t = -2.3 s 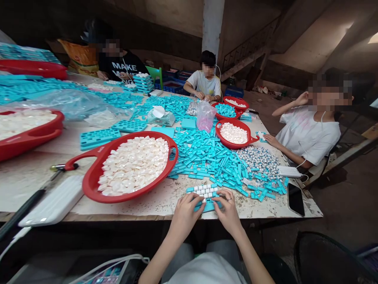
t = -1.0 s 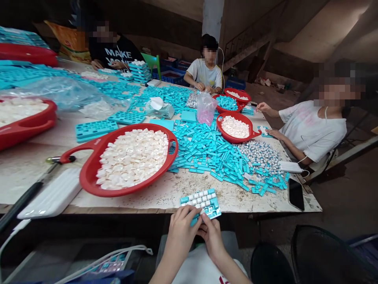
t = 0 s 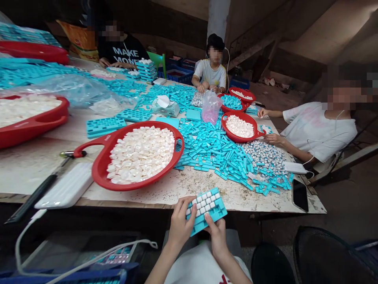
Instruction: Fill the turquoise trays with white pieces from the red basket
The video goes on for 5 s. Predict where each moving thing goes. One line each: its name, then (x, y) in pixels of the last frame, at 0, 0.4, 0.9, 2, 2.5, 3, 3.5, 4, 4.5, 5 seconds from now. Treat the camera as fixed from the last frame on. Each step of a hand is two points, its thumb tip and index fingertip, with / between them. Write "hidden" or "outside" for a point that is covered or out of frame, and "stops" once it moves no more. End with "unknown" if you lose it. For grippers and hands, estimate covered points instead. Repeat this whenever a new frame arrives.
turquoise keyboard tray with white keys: (206, 210) (208, 213) (209, 218) (213, 220) (214, 218) (212, 220) (212, 222) (208, 217) stops
left hand: (194, 203)/(197, 198) (203, 217)/(195, 200) (207, 239)/(202, 194) (217, 220)/(211, 201) (219, 217)/(213, 202) (215, 217)/(210, 202) (217, 219)/(211, 204) (211, 214)/(199, 191) (211, 214)/(201, 191) (213, 220)/(201, 193)
right hand: (205, 214)/(203, 209) (204, 226)/(208, 230) (206, 234)/(214, 236) (216, 230)/(217, 206) (217, 226)/(222, 194) (216, 224)/(215, 206) (217, 225)/(215, 205) (217, 217)/(223, 195) (216, 217)/(215, 213) (215, 219)/(215, 217)

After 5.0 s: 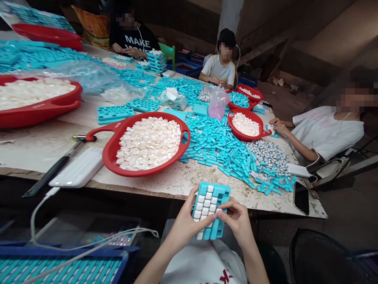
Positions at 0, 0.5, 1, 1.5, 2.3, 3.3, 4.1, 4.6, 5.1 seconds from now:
turquoise keyboard tray with white keys: (211, 211) (212, 215) (212, 216) (206, 189) (207, 181) stops
left hand: (216, 213)/(205, 186) (218, 220)/(208, 195) (218, 220)/(209, 199) (214, 181)/(214, 169) (208, 175)/(217, 170) (204, 170)/(206, 170) stops
right hand: (217, 212)/(217, 210) (215, 221)/(221, 199) (215, 220)/(221, 205) (243, 190)/(244, 182) (256, 154)/(254, 152) (221, 177)/(220, 171) (211, 185)/(210, 184) stops

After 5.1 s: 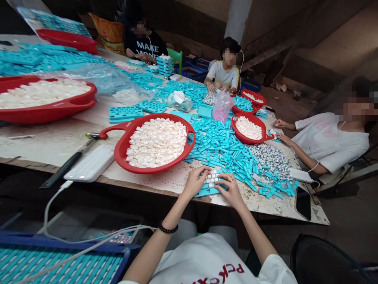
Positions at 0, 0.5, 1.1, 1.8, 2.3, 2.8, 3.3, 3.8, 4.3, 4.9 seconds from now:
left hand: (208, 170)/(211, 171) (208, 170)/(211, 171) (207, 171)/(210, 172) (203, 174)/(204, 176) (207, 170)/(200, 177) (208, 171)/(207, 176) (209, 171)/(207, 176) (211, 194)/(218, 183) (207, 196)/(219, 184) (211, 195)/(217, 182)
right hand: (215, 185)/(214, 184) (215, 185)/(213, 185) (215, 177)/(214, 179) (169, 152)/(167, 150) (215, 170)/(215, 169) (217, 183)/(215, 181) (216, 186)/(212, 183) (216, 185)/(212, 183) (218, 188)/(211, 184) (221, 189)/(212, 184)

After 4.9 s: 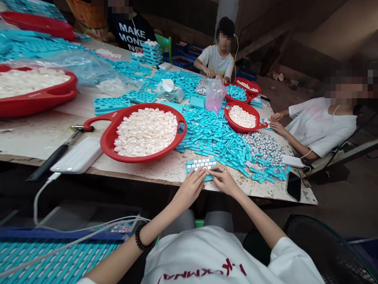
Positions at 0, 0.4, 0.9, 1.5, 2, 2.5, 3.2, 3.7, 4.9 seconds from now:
left hand: (204, 183)/(210, 170) (198, 169)/(192, 155) (203, 169)/(196, 153) (205, 169)/(193, 148) (204, 167)/(196, 151) (202, 164)/(197, 154) (202, 166)/(196, 148) (203, 168)/(203, 155) (201, 166)/(203, 160)
right hand: (213, 177)/(204, 172) (214, 171)/(215, 162) (208, 175)/(220, 157) (207, 174)/(218, 158) (215, 169)/(224, 154) (256, 150)/(255, 149) (251, 152)/(250, 149) (220, 173)/(219, 169) (215, 177)/(212, 175)

